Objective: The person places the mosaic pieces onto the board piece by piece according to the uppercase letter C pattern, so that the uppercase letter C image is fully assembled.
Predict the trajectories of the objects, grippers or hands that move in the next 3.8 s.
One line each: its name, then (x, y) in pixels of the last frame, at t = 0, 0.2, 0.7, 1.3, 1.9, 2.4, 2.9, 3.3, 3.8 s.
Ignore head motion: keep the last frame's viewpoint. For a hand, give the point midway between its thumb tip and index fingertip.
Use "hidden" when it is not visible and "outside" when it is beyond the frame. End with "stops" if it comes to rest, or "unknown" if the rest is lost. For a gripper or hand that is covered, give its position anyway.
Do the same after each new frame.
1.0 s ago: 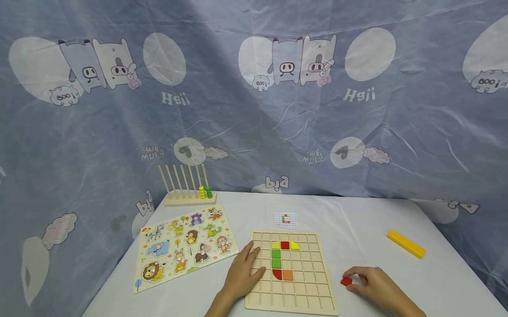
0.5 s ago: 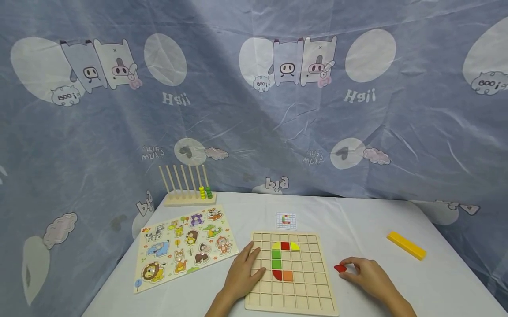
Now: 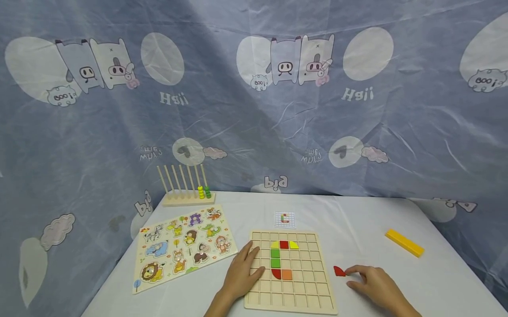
red quarter-circle mosaic piece: (339, 271) (337, 272) (338, 273) (337, 272) (339, 269) (339, 267) (335, 256) (305, 266) hidden
right hand: (351, 281) (350, 282) (343, 273) (343, 273) (345, 271) (346, 269) (340, 259) (311, 268) unknown

